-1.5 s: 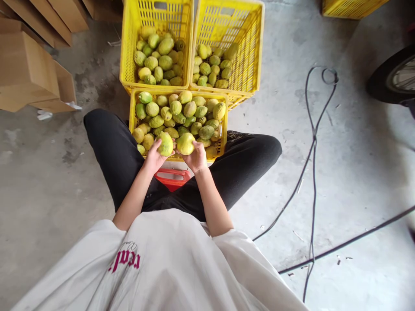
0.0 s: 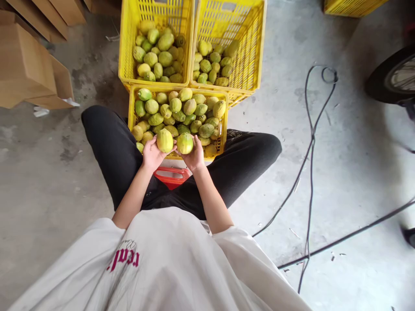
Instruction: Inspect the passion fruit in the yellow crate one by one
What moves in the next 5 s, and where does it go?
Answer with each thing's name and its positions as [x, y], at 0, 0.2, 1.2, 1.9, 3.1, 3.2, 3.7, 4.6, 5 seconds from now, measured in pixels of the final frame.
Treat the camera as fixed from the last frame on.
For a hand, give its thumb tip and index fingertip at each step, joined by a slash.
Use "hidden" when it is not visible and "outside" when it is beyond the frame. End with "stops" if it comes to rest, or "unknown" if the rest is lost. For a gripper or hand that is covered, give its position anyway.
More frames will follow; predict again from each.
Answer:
right hand: [188, 134]/[188, 135] [189, 137]/[189, 136] [187, 131]/[186, 136] [191, 138]/[186, 131] [195, 130]/[187, 130] [196, 131]/[189, 130] [194, 134]/[185, 131] [188, 134]/[186, 135] [193, 135]/[186, 127]

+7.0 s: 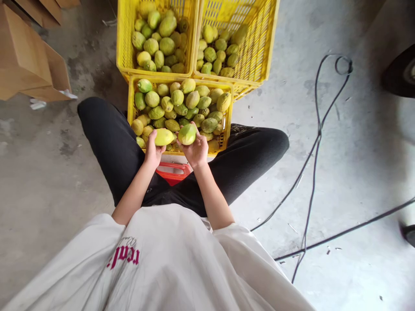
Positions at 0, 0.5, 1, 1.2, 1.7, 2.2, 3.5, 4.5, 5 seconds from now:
green and yellow passion fruit: [187, 134] [186, 141] [184, 141] [180, 143] [185, 142] [185, 139] stops
left hand: [154, 123]/[158, 129] [153, 129]/[160, 134] [158, 124]/[162, 131] [156, 127]/[160, 132] [161, 126]/[167, 132] [168, 131]/[166, 132] [175, 135]/[169, 130] [157, 129]/[162, 128] [161, 127]/[160, 131]
right hand: [194, 130]/[190, 123] [190, 131]/[187, 128] [181, 133]/[183, 131] [182, 135]/[181, 132] [184, 131]/[184, 132] [189, 129]/[186, 132] [189, 130]/[187, 129] [189, 132]/[188, 130] [188, 126]/[187, 131]

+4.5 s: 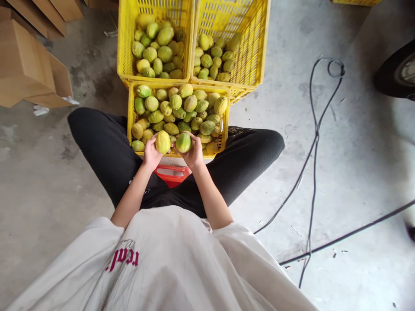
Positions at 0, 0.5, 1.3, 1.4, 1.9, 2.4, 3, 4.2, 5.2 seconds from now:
left hand: [156, 133]/[161, 132] [161, 130]/[159, 134] [151, 133]/[154, 132] [153, 133]/[154, 132] [160, 134]/[162, 131] [165, 131]/[159, 134] [174, 140]/[162, 134] [167, 131]/[163, 133] [167, 134]/[161, 134]

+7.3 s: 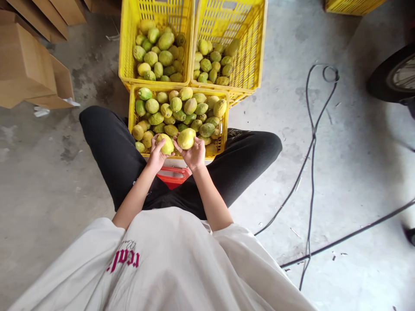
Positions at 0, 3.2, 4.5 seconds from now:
left hand: [166, 136]/[160, 134] [177, 144]/[172, 142] [172, 156]/[168, 154]
right hand: [191, 133]/[188, 133] [175, 146]/[172, 143] unknown

